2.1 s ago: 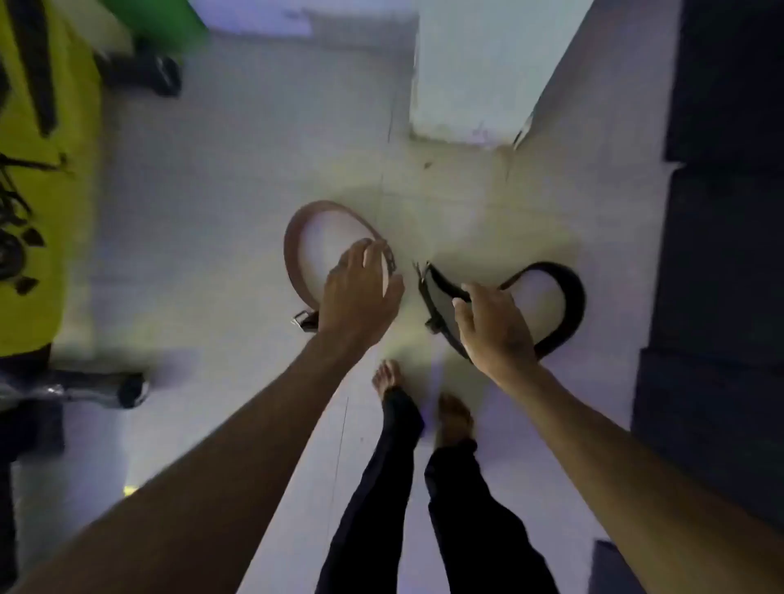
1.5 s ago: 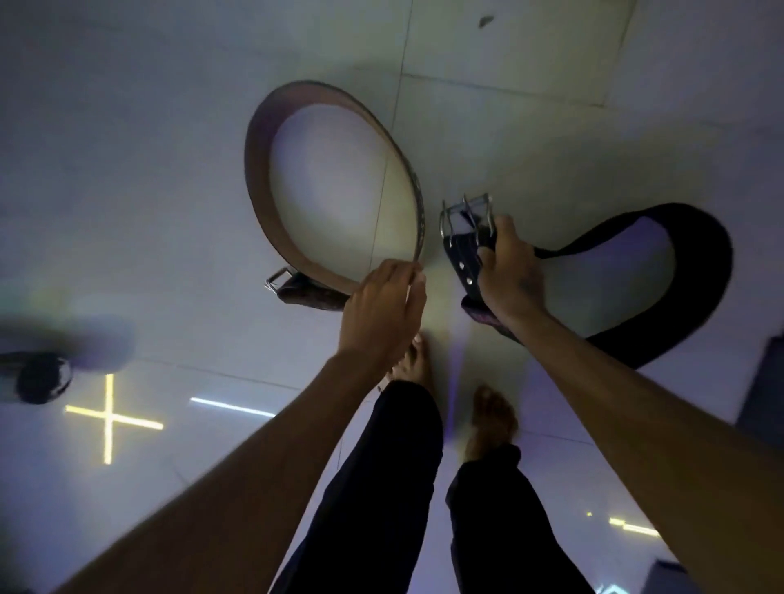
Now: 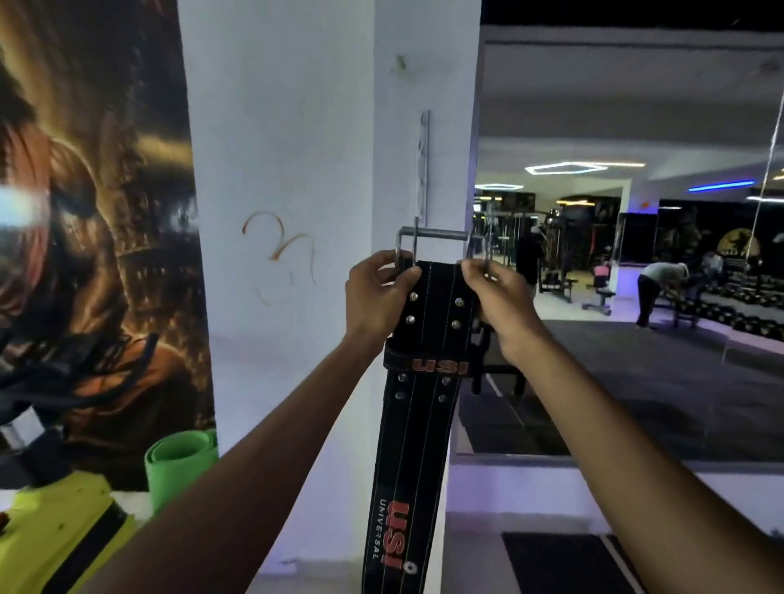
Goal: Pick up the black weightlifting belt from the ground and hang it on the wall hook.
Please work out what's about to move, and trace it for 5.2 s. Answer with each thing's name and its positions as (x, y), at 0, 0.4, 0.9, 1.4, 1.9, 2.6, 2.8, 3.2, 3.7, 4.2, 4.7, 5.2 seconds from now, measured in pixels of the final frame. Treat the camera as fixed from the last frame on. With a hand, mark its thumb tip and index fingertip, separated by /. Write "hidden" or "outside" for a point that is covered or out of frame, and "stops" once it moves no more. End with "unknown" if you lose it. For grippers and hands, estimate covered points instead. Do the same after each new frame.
black USI weightlifting belt: (412, 453) (452, 409) (485, 417) (469, 412) (471, 394) (477, 391) (473, 388) (477, 393) (484, 378) (488, 387) (501, 402) (510, 399)
left hand: (414, 272)/(412, 263) (430, 190)/(425, 180) (454, 191)/(449, 183) (453, 187)/(447, 180) (447, 181)/(443, 175) (447, 208)/(453, 212) (445, 286)/(465, 298) (461, 446)/(467, 445) (465, 381)/(471, 373) (463, 321)/(452, 311) (489, 203)/(481, 182) (500, 237)/(506, 226)
right hand: (462, 260)/(456, 266) (478, 241)/(468, 257) (484, 381)/(494, 387) (489, 342)/(492, 338) (517, 371)/(499, 386) (509, 165)/(500, 182) (510, 164)/(504, 171) (523, 172)/(524, 169) (541, 149)/(542, 147) (551, 165)/(552, 165) (553, 185)/(555, 182) (549, 224)/(548, 216)

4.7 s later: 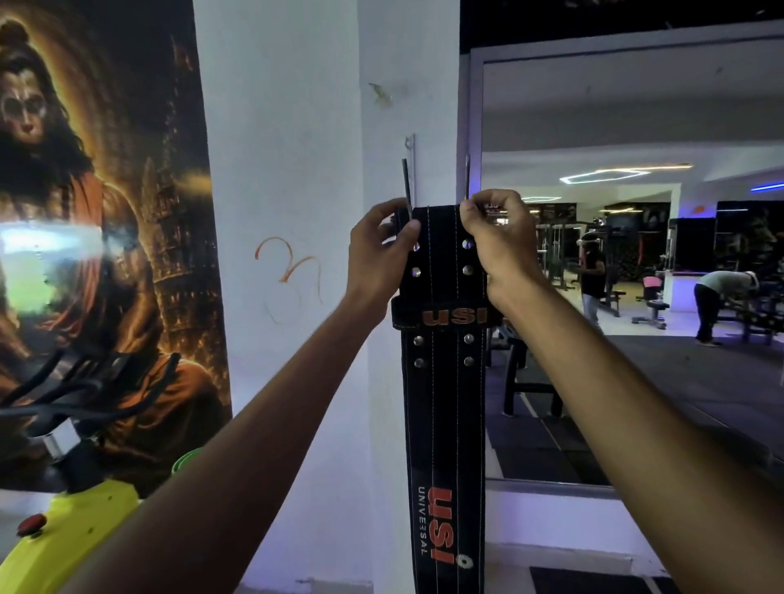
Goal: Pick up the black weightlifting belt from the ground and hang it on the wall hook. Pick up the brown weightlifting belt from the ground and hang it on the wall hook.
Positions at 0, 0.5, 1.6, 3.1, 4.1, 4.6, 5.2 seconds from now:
black USI weightlifting belt: (445, 423) (504, 390) (387, 293) (389, 287) (349, 326) stops
left hand: (409, 224)/(406, 204) (433, 256)/(436, 245) (391, 246)/(393, 243) (399, 240)/(392, 246) (273, 575)/(273, 570) outside outside
right hand: (467, 204)/(474, 201) (480, 241)/(479, 233) (416, 240)/(414, 238) (419, 236)/(428, 234) (310, 559)/(318, 539) outside outside

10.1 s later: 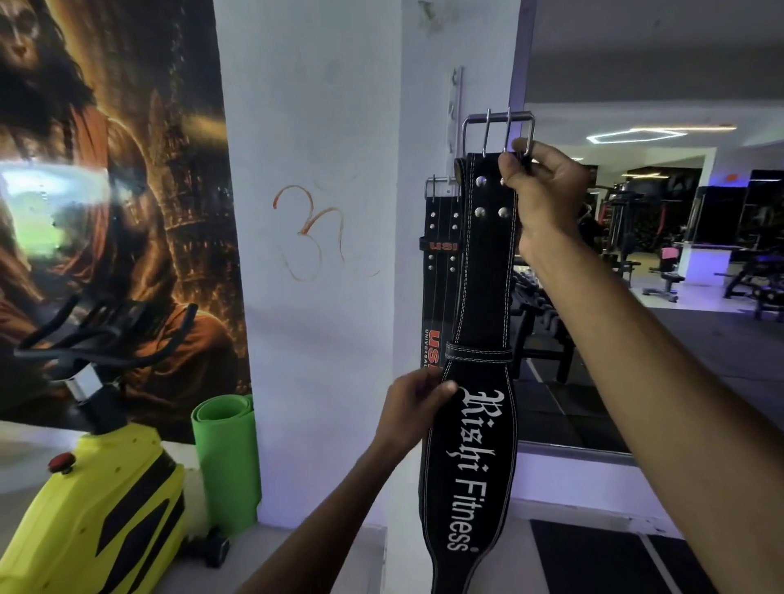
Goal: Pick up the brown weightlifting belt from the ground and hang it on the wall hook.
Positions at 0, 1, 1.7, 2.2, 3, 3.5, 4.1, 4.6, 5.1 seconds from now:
brown-lined Rishi Fitness weightlifting belt: (474, 398) (489, 417) (482, 352) (448, 279) (446, 240) (444, 241) (445, 252) (441, 285) (441, 285)
left hand: (454, 384)/(452, 389) (480, 200)/(480, 192) (481, 213)/(475, 192) (450, 162)/(437, 140) (453, 126)/(442, 135) (449, 123)/(445, 126) (444, 154)/(436, 150) (429, 209)/(418, 187) (433, 194)/(416, 156)
right hand: (499, 169)/(512, 150) (508, 209)/(520, 193) (498, 208)/(515, 179) (457, 161)/(475, 136) (455, 124)/(467, 110) (459, 118)/(473, 118) (457, 154)/(466, 137) (459, 203)/(466, 184) (493, 205)/(503, 176)

